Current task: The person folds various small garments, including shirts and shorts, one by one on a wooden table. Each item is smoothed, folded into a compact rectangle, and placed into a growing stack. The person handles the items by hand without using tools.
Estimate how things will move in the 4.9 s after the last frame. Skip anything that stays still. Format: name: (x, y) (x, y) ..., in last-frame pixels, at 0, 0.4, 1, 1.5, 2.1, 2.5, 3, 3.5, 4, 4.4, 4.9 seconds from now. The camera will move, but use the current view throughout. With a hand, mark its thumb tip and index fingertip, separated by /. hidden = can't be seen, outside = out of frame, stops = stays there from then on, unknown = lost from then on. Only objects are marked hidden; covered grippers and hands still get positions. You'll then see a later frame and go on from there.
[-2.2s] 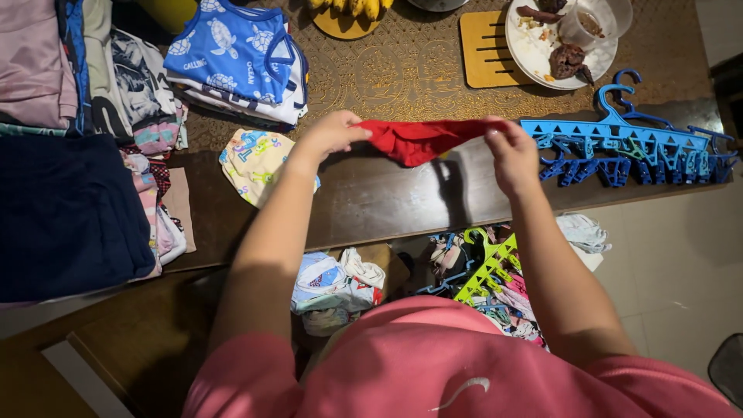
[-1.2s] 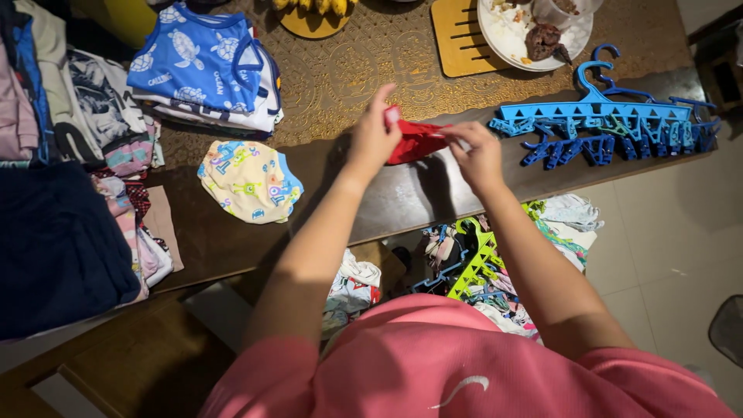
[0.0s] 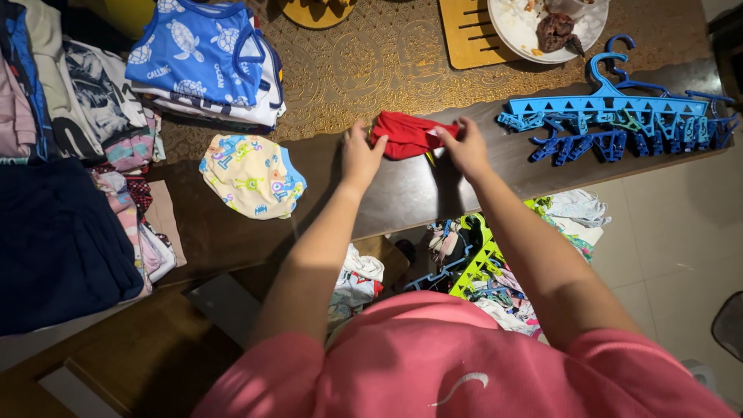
red briefs: (409, 135) (338, 135) (253, 179) stops
bundle of small mixed clothes: (358, 282) (358, 282) (358, 282) (339, 293) (333, 291) (330, 300) (367, 307) (556, 203) (530, 152) (531, 147) (526, 162)
white car-print shirt with navy trim: hidden hidden hidden hidden hidden hidden (382, 323) (382, 323) (382, 323) (348, 280) (351, 283)
pale blue small garment: hidden hidden hidden hidden hidden hidden hidden hidden (507, 70) (501, 73) (496, 109)
left hand: (389, 141)/(371, 122) (311, 125)/(300, 111) (328, 255)/(328, 253) (320, 286)/(316, 269) (320, 288)/(298, 247) (317, 281)/(303, 269) (370, 301)/(375, 293) (532, 199)/(524, 142) (378, 291)/(389, 269) (354, 313)/(340, 273) (342, 296)/(349, 274)
right hand: (440, 131)/(458, 121) (365, 158)/(365, 148) (370, 236)/(368, 222) (411, 299)/(409, 283) (378, 298)/(382, 270) (346, 296)/(350, 270) (360, 323)/(360, 302) (523, 219)/(533, 200) (518, 170)/(543, 146) (480, 102)/(508, 69) (488, 127)/(497, 109)

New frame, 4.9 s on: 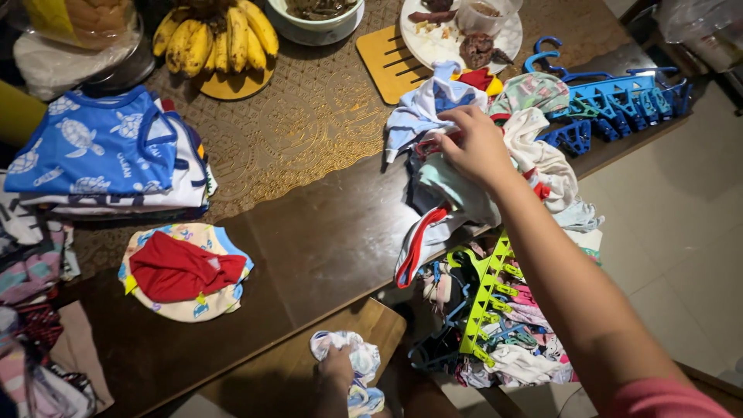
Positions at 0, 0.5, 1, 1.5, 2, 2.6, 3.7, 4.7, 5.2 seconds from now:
bundle of small mixed clothes: (488, 160) (518, 167) stops
cream monster-print shirt with blue trim: (365, 401) (365, 401) (365, 401) (398, 376) (506, 346) (438, 359) (467, 232) (444, 203) (363, 50)
white car-print shirt with navy trim: (347, 353) (508, 315) (558, 129) (669, 258) stops
left hand: (352, 366)/(354, 337) (440, 262)/(454, 254) (439, 279)/(438, 279) (382, 374)/(374, 350) (424, 230)/(434, 217) (422, 188)/(369, 130) (365, 189)/(340, 161) (365, 93)/(378, 86) (338, 169)/(340, 160)
right hand: (439, 138)/(442, 118) (511, 192)/(493, 173) (499, 166)/(520, 128) (438, 244)/(437, 233) (466, 233)/(443, 201) (441, 178)/(435, 156) (432, 128)/(414, 93) (400, 199)/(369, 212) (415, 174)/(405, 166)

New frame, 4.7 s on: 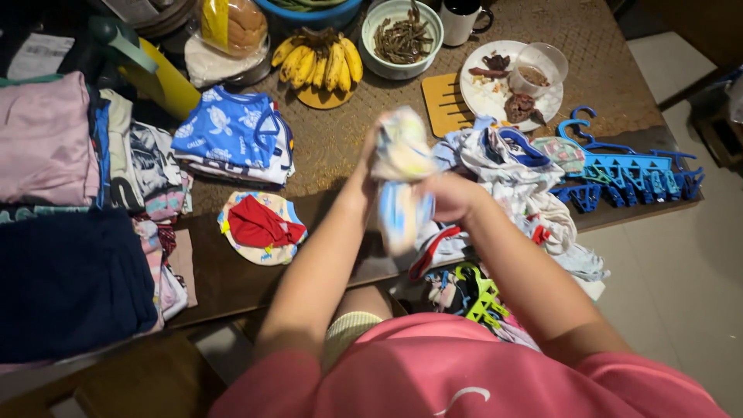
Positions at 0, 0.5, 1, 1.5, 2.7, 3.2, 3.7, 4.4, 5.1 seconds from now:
cream monster-print shirt with blue trim: (403, 176) (387, 126) (376, 171) (394, 154) (373, 138) (382, 113) (420, 151) (401, 102) (372, 107)
left hand: (396, 119)/(407, 115) (367, 168)/(370, 162) (368, 160)/(372, 146) (357, 103)/(368, 93) (353, 34)/(363, 42) (345, 105)/(339, 95) (360, 112)/(362, 115) (315, 44)/(316, 41) (296, 79)/(292, 79)
right hand: (402, 192)/(380, 199) (416, 177)/(410, 171) (436, 141)/(427, 128) (418, 138)/(415, 142) (435, 43)/(437, 38) (435, 69)/(425, 80) (457, 80)/(457, 70) (478, 92)/(457, 82) (451, 68)/(449, 73)

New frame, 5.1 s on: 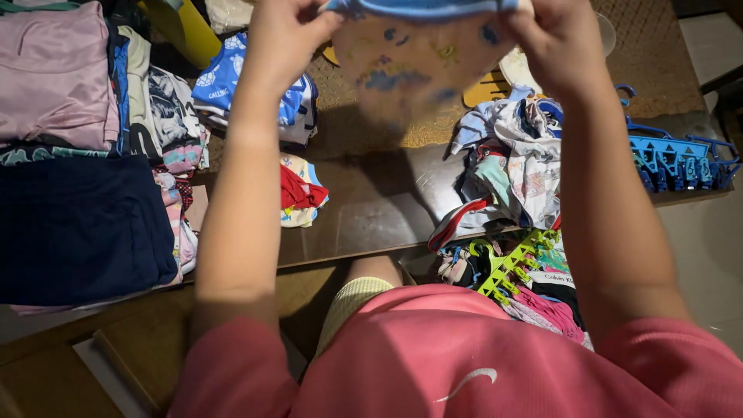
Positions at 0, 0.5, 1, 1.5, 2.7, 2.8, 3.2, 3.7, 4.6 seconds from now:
cream monster-print shirt with blue trim: (420, 60) (389, 180) (386, 157) (299, 82) (248, 79) stops
white car-print shirt with navy trim: (534, 157) (534, 157) (534, 157) (534, 157) (540, 118) (555, 103) (625, 48) (421, 72) (434, 81)
left hand: (337, 21)/(331, 21) (353, 229)/(348, 225) (360, 172)/(332, 156) (254, 84)/(244, 64) (487, 157)/(492, 123) (494, 164)/(496, 117) (442, 138)/(445, 114) (411, 116)/(409, 100) (415, 145)/(400, 129)
right hand: (508, 24)/(504, 30) (448, 217)/(443, 211) (419, 159)/(433, 144) (352, 94)/(348, 87) (562, 111)/(570, 106) (574, 83)/(581, 77) (555, 20)/(547, 27) (403, 128)/(404, 74) (459, 113)/(424, 100)

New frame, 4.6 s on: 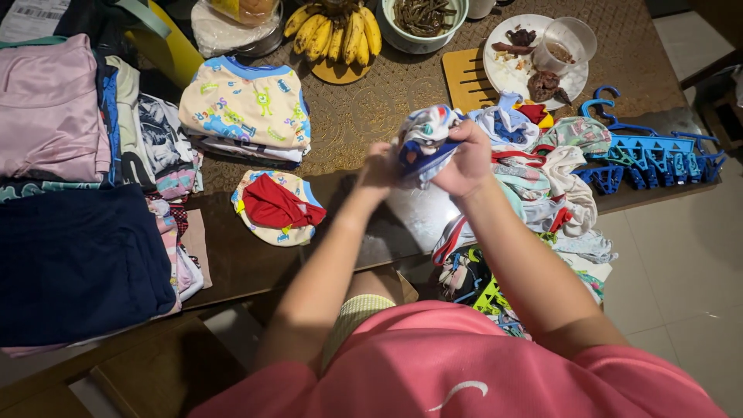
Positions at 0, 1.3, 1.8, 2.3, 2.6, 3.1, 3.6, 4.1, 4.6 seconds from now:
white car-print shirt with navy trim: (427, 142) (437, 193) (435, 174) (401, 88) (406, 190) (437, 118) (427, 139) (401, 128) (382, 195)
left hand: (411, 162)/(395, 146) (412, 178)/(420, 147) (396, 135)/(401, 124) (373, 155)/(364, 139) (367, 115)/(352, 86) (371, 72)/(386, 56) (358, 32)/(364, 18) (334, 165)/(332, 156) (345, 199)/(344, 191)
right hand: (453, 133)/(418, 121) (481, 175)/(472, 138) (498, 123)/(487, 118) (488, 131)/(478, 125) (480, 175)/(454, 170) (491, 89)/(523, 67) (499, 83)/(510, 18) (484, 167)/(484, 148) (431, 176)/(427, 168)

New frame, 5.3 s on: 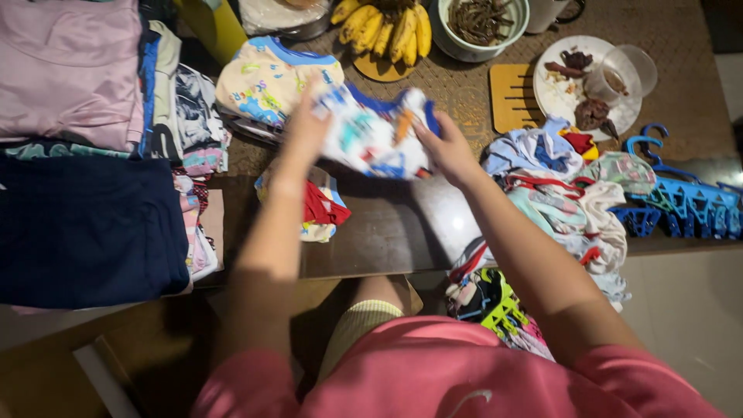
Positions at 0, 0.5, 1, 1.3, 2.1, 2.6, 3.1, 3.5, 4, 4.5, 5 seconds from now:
white car-print shirt with navy trim: (374, 134) (289, 97) stops
pale blue small garment: (532, 151) (532, 151) (527, 154) (554, 151) (505, 186) (612, 326) stops
teal printed shirt with red trim: (549, 204) (549, 204) (549, 204) (549, 204) (535, 215) (575, 135) (541, 127) (503, 136) (479, 134) (440, 214) (534, 152)
left hand: (332, 117)/(316, 76) (295, 115)/(273, 83) (439, 154)/(440, 116) (509, 157)/(493, 134) (487, 149)/(479, 149) (534, 195)/(524, 181) (441, 98)/(433, 80) (476, 127)/(490, 125) (444, 113)/(495, 122) (466, 98)/(484, 90) (450, 73)/(435, 59)
right hand: (420, 130)/(420, 123) (369, 146)/(382, 110) (552, 174)/(569, 157) (588, 104)/(582, 108) (537, 254)/(547, 224) (634, 125)/(630, 108) (715, 82)/(682, 77) (514, 136)/(540, 95) (450, 192)/(431, 186) (492, 289)/(472, 264) (643, 138)/(656, 114)

